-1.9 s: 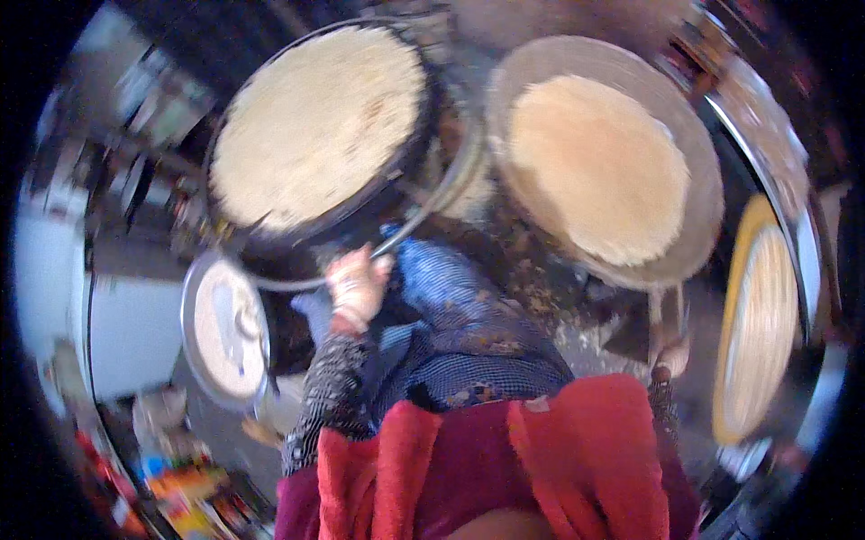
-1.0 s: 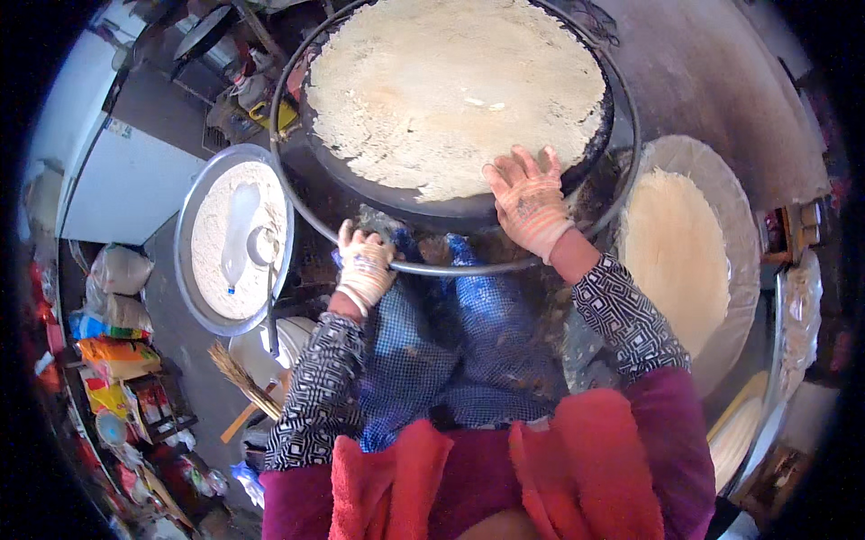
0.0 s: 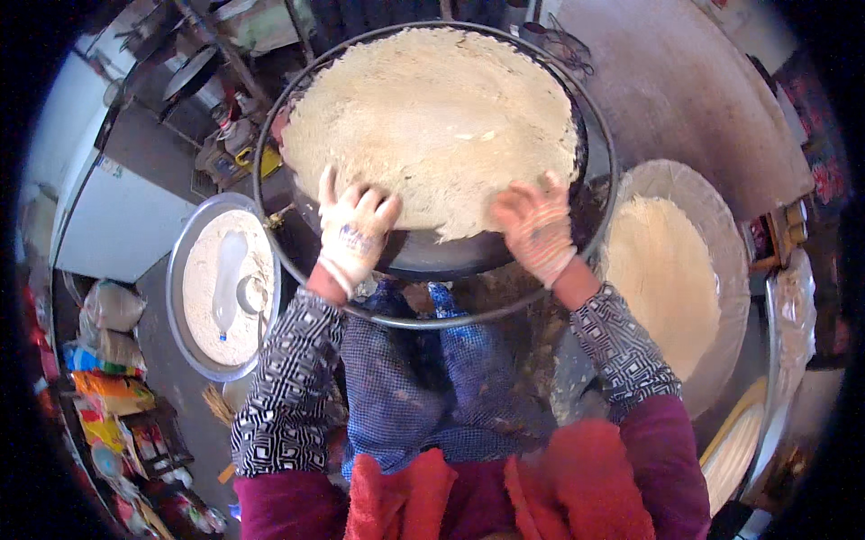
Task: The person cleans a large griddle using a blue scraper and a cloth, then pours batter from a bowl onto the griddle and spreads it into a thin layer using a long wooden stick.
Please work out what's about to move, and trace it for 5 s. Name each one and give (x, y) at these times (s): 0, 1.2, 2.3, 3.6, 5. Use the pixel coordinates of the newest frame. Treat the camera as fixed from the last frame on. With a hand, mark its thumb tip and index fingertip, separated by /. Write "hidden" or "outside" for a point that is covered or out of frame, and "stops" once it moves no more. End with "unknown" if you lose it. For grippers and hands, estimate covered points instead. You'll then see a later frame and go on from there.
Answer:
large thin pancake: (432, 128) (447, 149) (474, 94) (468, 157) (709, 277)
round black griddle with ring handle: (432, 148) (448, 166) (458, 160) (458, 160) (442, 145)
blue scraper: hidden (625, 458) (511, 164) (640, 452) (651, 463)
left hand: (384, 218)/(396, 202) (429, 324)/(409, 307) (439, 124)/(437, 120) (485, 175)/(478, 149) (379, 301)/(374, 296)
right hand: (506, 225)/(496, 202) (621, 451)/(632, 449) (526, 184)/(522, 174) (612, 457)/(632, 454) (799, 238)/(800, 245)

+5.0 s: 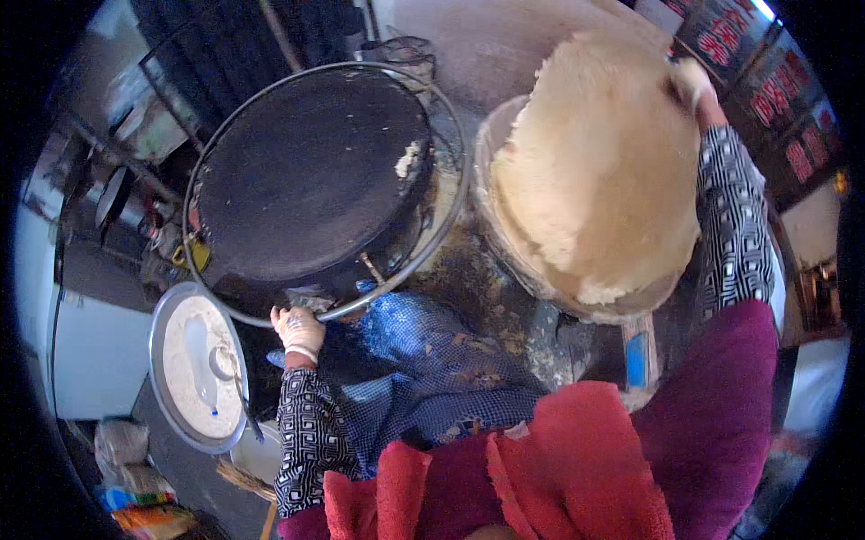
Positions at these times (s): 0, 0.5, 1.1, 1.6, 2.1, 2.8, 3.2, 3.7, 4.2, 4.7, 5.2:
large thin pancake: (601, 169) (581, 213) (571, 205) stops
blue scraper: (637, 360) (637, 360) (637, 360) (637, 360) (550, 346) (316, 284) (277, 286) (262, 268) (252, 281) (412, 123) (598, 366)
left hand: (314, 322)/(310, 321) (292, 327)/(290, 325) (271, 326)/(266, 323) (391, 292)/(371, 289) (391, 369)/(378, 355) (229, 354)/(235, 351) (230, 302)/(255, 293) (358, 340)/(330, 323) (343, 346)/(312, 333) (346, 340)/(314, 326) (342, 340)/(311, 318)
right hand: (661, 83)/(667, 88) (532, 241)/(531, 237) (518, 237)/(527, 230) (620, 351)/(644, 353) (638, 286)/(634, 277) (358, 248)/(350, 254) (322, 250)/(314, 257) (297, 228)/(295, 232) (292, 251)/(286, 249) (427, 137)/(432, 132) (590, 378)/(598, 378)

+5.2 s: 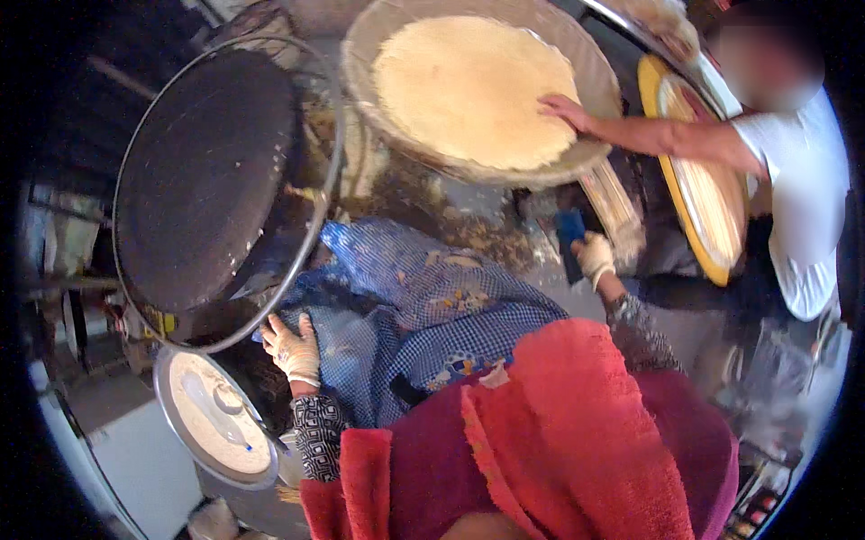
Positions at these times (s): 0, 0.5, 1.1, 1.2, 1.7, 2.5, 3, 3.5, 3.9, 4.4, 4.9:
blue scraper: (572, 229) (611, 189) (611, 206) stops
left hand: (304, 319)/(267, 314) (290, 344)/(252, 343) (295, 377)/(263, 381) (298, 376)/(266, 380) (295, 391)/(265, 395) (294, 385)/(267, 384) (299, 377)/(270, 378) stops
right hand: (570, 245)/(580, 242) (588, 204)/(604, 196) (391, 214)/(393, 217) (356, 189)/(360, 192) (326, 119)/(319, 125) (320, 123)/(314, 123) (335, 235)/(337, 243) (332, 228)/(326, 233) (336, 231)/(330, 234) (332, 245)/(332, 240) (337, 244)/(336, 240)

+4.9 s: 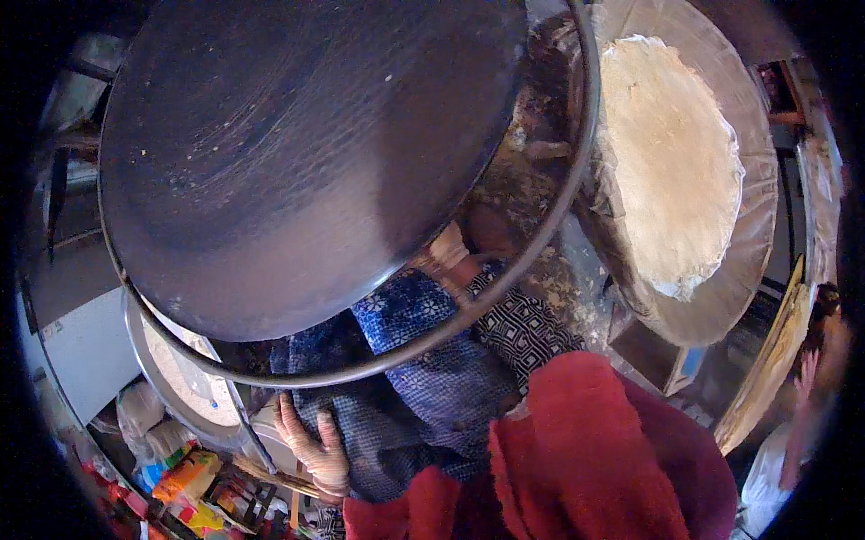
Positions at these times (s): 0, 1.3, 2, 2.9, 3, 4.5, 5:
left hand: (324, 415)/(284, 397) (309, 248)/(305, 242) (316, 237)/(314, 231) (284, 257)/(286, 249) (283, 258)/(284, 249) (174, 327)/(181, 311) (467, 393)/(462, 367)
right hand: (416, 220)/(416, 211) (553, 289)/(552, 283) (576, 301)/(572, 295) (541, 300)/(539, 293) (540, 299)/(538, 292) (633, 302)/(636, 302) (621, 291)/(623, 292)

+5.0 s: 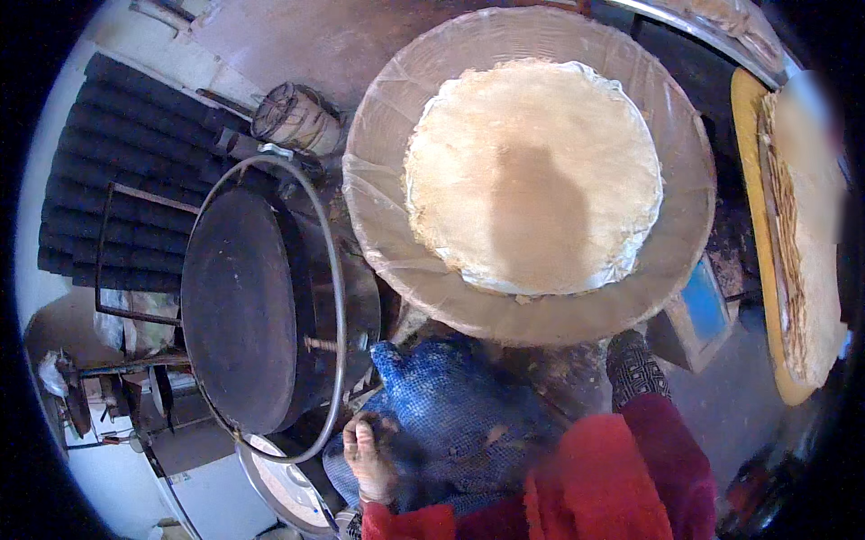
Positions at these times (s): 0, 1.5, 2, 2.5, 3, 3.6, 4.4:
round black griddle with ring handle: (243, 310) (243, 310) (243, 310) (269, 302) (259, 301) stops
gray cloth pad: hidden (286, 316) (265, 395) (296, 256) (286, 329) (248, 399) (276, 241)
left hand: (361, 427)/(366, 416) (377, 474)/(356, 460) (322, 468)/(304, 456) (317, 438)/(313, 444) (390, 464)/(374, 443) (361, 472)/(339, 457) (332, 430)/(334, 433)
right hand: (613, 298)/(619, 296) (271, 337)/(258, 305) (261, 417)/(244, 387) (271, 288)/(267, 245) (276, 351)/(263, 314) (248, 424)/(229, 400) (258, 269)/(256, 235)

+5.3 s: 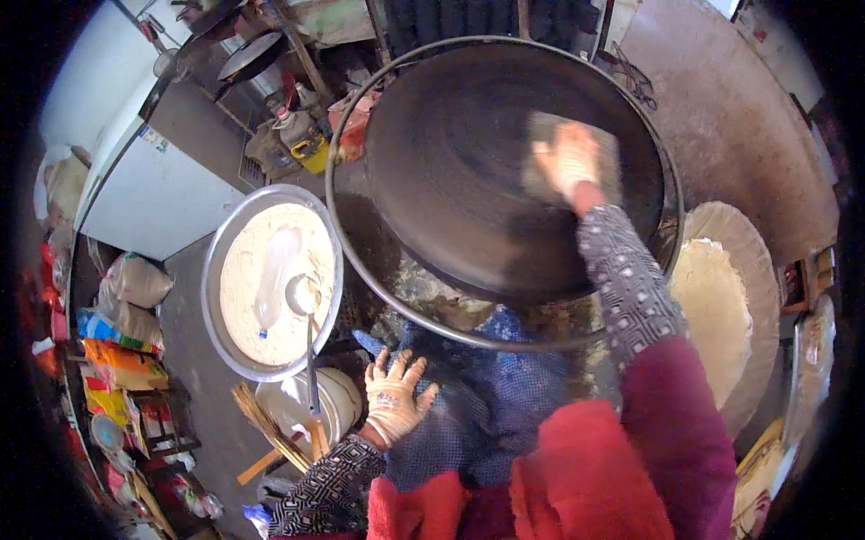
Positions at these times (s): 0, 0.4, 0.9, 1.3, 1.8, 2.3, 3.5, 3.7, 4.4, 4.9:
round black griddle with ring handle: (514, 169) (514, 169) (496, 181) (504, 161) stops
gray cloth pad: (572, 162) (377, 174) (618, 138) (577, 247) (581, 380) (572, 469) hidden hidden hidden hidden
long flat wooden stick: (323, 440) (323, 440) (323, 440) (323, 440) (323, 440) (323, 440) (323, 440) (340, 457) (371, 449) (367, 330)
flat wooden stick: (315, 443) (315, 443) (315, 443) hidden hidden hidden (319, 494) (328, 483) (344, 492) (370, 514)
left hand: (432, 392)/(421, 363) (421, 375)/(394, 342) (396, 319)/(381, 318) (526, 314)/(523, 298) (592, 430)/(592, 407) (638, 528)/(639, 501) (365, 522)/(344, 513) (402, 520)/(372, 503) (345, 500)/(349, 492) (313, 365)/(321, 365)
right hand: (536, 150)/(560, 132) (338, 191)/(344, 148) (594, 125)/(616, 108) (552, 239)/(585, 206) (563, 417)/(589, 378) (586, 464)/(588, 465) (347, 481)/(355, 453) (355, 463)/(355, 464) (437, 448)/(449, 436) (467, 443)/(468, 436)

